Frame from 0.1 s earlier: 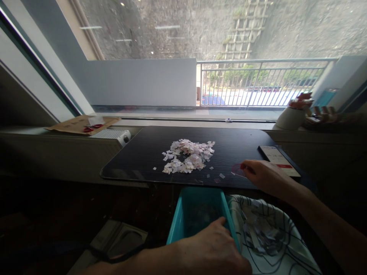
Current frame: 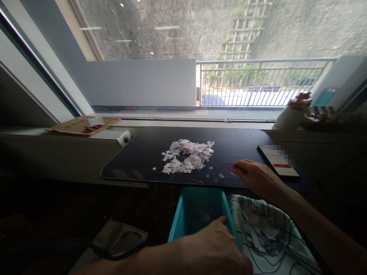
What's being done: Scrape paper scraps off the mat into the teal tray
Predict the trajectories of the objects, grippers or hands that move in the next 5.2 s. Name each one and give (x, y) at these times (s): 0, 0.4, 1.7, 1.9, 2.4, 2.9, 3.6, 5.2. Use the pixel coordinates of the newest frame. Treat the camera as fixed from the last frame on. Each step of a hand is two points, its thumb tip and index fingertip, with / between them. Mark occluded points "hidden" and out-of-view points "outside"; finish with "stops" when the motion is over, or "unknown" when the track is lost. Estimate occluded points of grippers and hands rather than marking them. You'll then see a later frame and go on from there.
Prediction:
teal plastic tray: (202, 218) (205, 217) (202, 218) (202, 219) (202, 219) (192, 215) (191, 217) (172, 230)
bin with black line pattern: (271, 235) (272, 234) (268, 234) (268, 235) (268, 235) (263, 233) (266, 236) (237, 232)
clear pink protractor: (231, 169) (221, 181) (218, 173) (217, 172) (214, 183) (240, 169) (248, 186) (224, 172)
left hand: outside outside/(226, 272) outside/(227, 272) outside/(226, 272) outside/(228, 274) outside/(227, 260) outside/(227, 269) outside/(211, 268)
right hand: (238, 169)/(234, 170) (228, 178)/(224, 179) (224, 173)/(219, 174) (225, 172)/(219, 172) (222, 179)/(217, 181) (249, 168)/(243, 169) (255, 187)/(252, 191) (232, 177)/(227, 171)

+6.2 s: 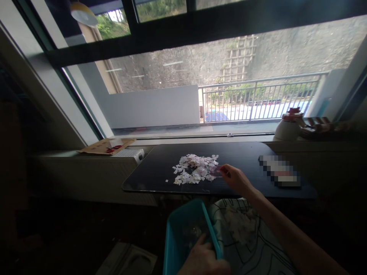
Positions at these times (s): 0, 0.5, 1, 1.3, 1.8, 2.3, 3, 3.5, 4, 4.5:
bin with black line pattern: (245, 237) (248, 238) (249, 237) (249, 238) (250, 240) (250, 242) (251, 239) (253, 237) stops
clear pink protractor: (217, 171) (217, 173) (220, 174) (224, 172) (220, 175) (226, 173) (226, 174) (231, 174) (229, 173) (233, 180)
left hand: outside outside outside outside outside outside outside outside/(223, 261) (236, 272)/(225, 251) (233, 261)/(227, 245)
right hand: (224, 173)/(220, 172) (223, 175)/(220, 174) (226, 175)/(223, 173) (230, 174)/(227, 173) (227, 176)/(224, 175) (231, 175)/(229, 174) (234, 174)/(231, 173) (236, 173)/(234, 174) (236, 174)/(233, 174) (240, 179)/(239, 181)

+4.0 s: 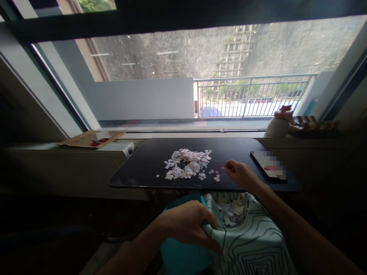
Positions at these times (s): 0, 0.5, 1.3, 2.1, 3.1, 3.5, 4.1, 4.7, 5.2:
bin with black line pattern: (243, 231) (244, 231) (247, 227) (247, 229) (249, 231) (247, 231) (250, 230) stops
clear pink protractor: (221, 169) (225, 176) (212, 169) (211, 174) (225, 171) (227, 173) (229, 173) (230, 178) (216, 173)
left hand: (224, 266)/(214, 245) (222, 255)/(217, 239) (227, 266)/(218, 243) outside/(219, 253) outside/(219, 255) (228, 263)/(219, 242) (233, 270)/(222, 245) (232, 272)/(223, 247) outside/(222, 258)
right hand: (228, 169)/(225, 169) (232, 174)/(231, 177) (217, 169)/(216, 171) (218, 170)/(217, 173) (230, 170)/(230, 173) (232, 171)/(232, 173) (234, 172)/(235, 175) (237, 177)/(236, 179) (222, 172)/(221, 173)

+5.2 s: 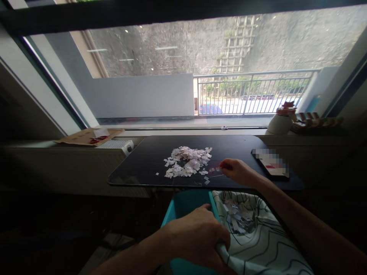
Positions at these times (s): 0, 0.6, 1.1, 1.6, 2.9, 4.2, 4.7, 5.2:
teal plastic tray: (190, 225) (203, 221) (201, 221) stops
bin with black line pattern: (253, 231) (264, 231) (262, 232) stops
clear pink protractor: (216, 170) (214, 169) (217, 173) (218, 176) (218, 165) (217, 166) (211, 171) (217, 178)
left hand: outside/(223, 257) outside/(224, 272) stops
right hand: (222, 169)/(221, 171) (218, 169)/(217, 170) (223, 175)/(222, 176) (223, 176)/(222, 177) (223, 166)/(222, 168) (222, 167)/(221, 169) (217, 171)/(216, 172) (223, 178)/(221, 178)

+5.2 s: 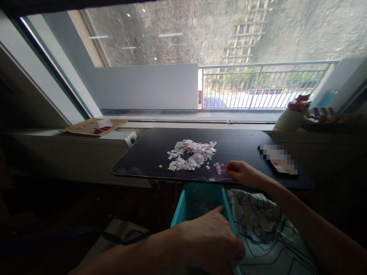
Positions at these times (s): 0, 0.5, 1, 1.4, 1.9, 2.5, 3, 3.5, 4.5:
teal plastic tray: (203, 215) (203, 214) (204, 215) (203, 215) (202, 215) (201, 215) (192, 217) (195, 220) (200, 223)
bin with black line pattern: (267, 228) (267, 228) (268, 229) (267, 229) (266, 230) (266, 230) (259, 227) (263, 228) (263, 229)
clear pink protractor: (221, 173) (219, 173) (222, 170) (220, 166) (228, 161) (235, 161) (232, 161) (236, 161) (234, 169)
left hand: outside/(226, 263) outside/(227, 265) outside/(228, 264) outside/(227, 265) outside/(227, 264) outside/(228, 264) (231, 270)/(225, 245) outside/(233, 252) (259, 270)/(234, 243)
right hand: (228, 173)/(226, 173) (225, 173)/(224, 174) (226, 172)/(225, 173) (226, 167)/(225, 169) (233, 162)/(233, 164) (240, 162)/(239, 164) (237, 163)/(236, 165) (243, 163)/(242, 166) (241, 171)/(241, 173)

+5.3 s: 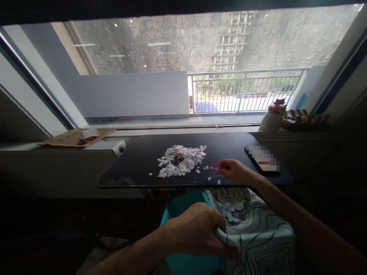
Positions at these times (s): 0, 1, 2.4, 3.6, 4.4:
teal plastic tray: (187, 228) (186, 224) (187, 225) (188, 223) (194, 219)
bin with black line pattern: (247, 228) (249, 225) (251, 224) (248, 223) (254, 223)
clear pink protractor: (215, 170) (216, 159) (208, 163) (203, 162) (214, 166)
left hand: (239, 270)/(223, 247) outside/(224, 256) outside/(225, 254) outside/(222, 256) outside/(220, 262)
right hand: (222, 172)/(221, 173) (220, 160)/(219, 161) (213, 164)/(213, 165) (210, 163)/(209, 165) (220, 168)/(218, 170)

